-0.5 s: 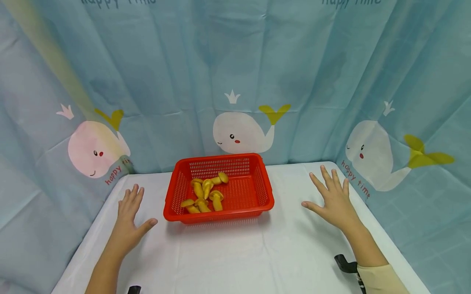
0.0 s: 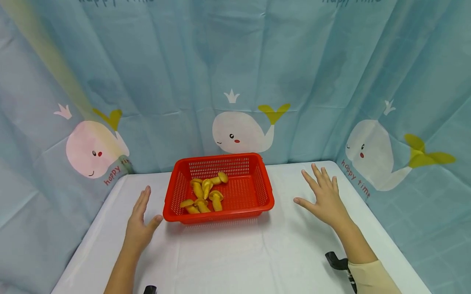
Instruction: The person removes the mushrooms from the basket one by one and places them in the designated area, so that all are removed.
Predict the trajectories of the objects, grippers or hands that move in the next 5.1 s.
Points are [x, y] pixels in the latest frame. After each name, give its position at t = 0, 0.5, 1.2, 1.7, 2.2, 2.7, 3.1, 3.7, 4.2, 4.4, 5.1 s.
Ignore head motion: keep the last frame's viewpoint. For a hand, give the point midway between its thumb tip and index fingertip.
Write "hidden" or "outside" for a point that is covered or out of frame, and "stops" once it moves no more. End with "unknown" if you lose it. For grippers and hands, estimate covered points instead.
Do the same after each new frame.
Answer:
left hand: [151, 202] [161, 205] [165, 208] stops
right hand: [295, 187] [287, 182] [269, 172] [250, 162] [234, 151] [224, 147] [221, 148] [215, 157] [215, 166] [215, 168] [217, 176]

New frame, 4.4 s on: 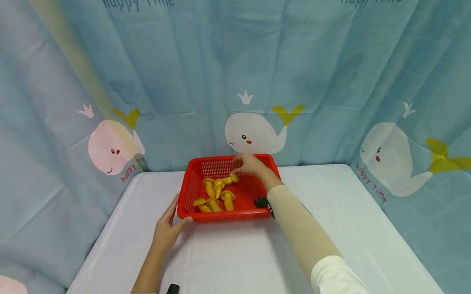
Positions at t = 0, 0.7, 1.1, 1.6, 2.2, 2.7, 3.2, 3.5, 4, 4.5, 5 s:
yellow mushroom: [231, 179] [231, 179] [231, 179] [231, 179] [231, 179] [230, 182] [230, 182] [231, 180] [230, 172] [234, 165] [238, 161]
right hand: [227, 168] [229, 176] [227, 179] [226, 179] [226, 179] [228, 179] [229, 180] [228, 177] [229, 168] [233, 160] [237, 155]

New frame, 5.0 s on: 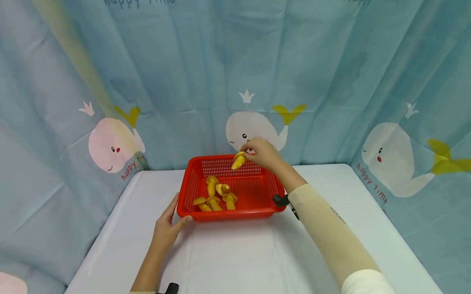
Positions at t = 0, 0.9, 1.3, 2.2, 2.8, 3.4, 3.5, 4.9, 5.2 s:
yellow mushroom: [238, 161] [264, 162] [273, 164] [288, 169] [290, 176] [290, 180] [290, 181] [295, 189] [296, 190]
right hand: [237, 154] [262, 154] [272, 156] [287, 164] [290, 170] [290, 175] [289, 176] [295, 182] [296, 184]

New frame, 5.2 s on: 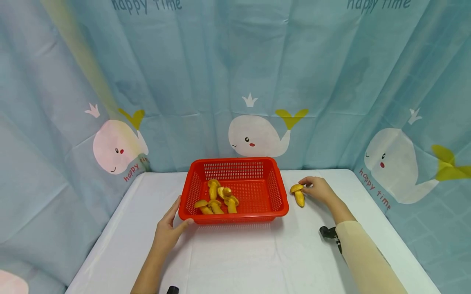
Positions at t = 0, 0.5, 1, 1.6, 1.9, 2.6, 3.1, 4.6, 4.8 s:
right hand: [298, 188] [299, 189] [301, 184] [298, 174] [295, 166] [277, 158] [261, 153] [213, 164] [212, 165]

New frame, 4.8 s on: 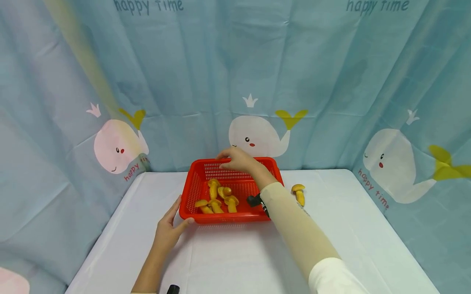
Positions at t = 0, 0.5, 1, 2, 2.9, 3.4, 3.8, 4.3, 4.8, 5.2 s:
yellow mushroom: [224, 192] [224, 192] [224, 192] [224, 192] [224, 196] [224, 194] [221, 188] [223, 180] [228, 176] [234, 176]
right hand: [212, 164] [212, 171] [211, 177] [215, 188] [216, 193] [216, 191] [212, 183] [214, 174] [219, 168] [228, 167]

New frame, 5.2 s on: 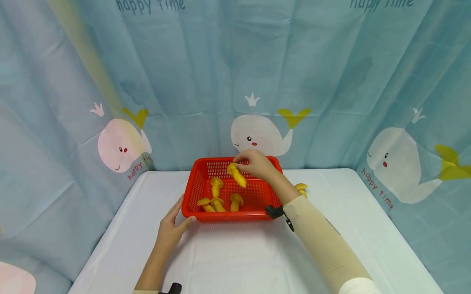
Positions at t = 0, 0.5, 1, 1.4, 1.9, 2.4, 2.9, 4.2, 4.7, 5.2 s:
yellow mushroom: [236, 175] [246, 175] [257, 178] [269, 179] [283, 181] [297, 182] [306, 181] [317, 181] [318, 186] [319, 190]
right hand: [230, 166] [240, 166] [252, 168] [263, 169] [279, 172] [294, 173] [304, 172] [317, 173] [318, 178] [319, 182]

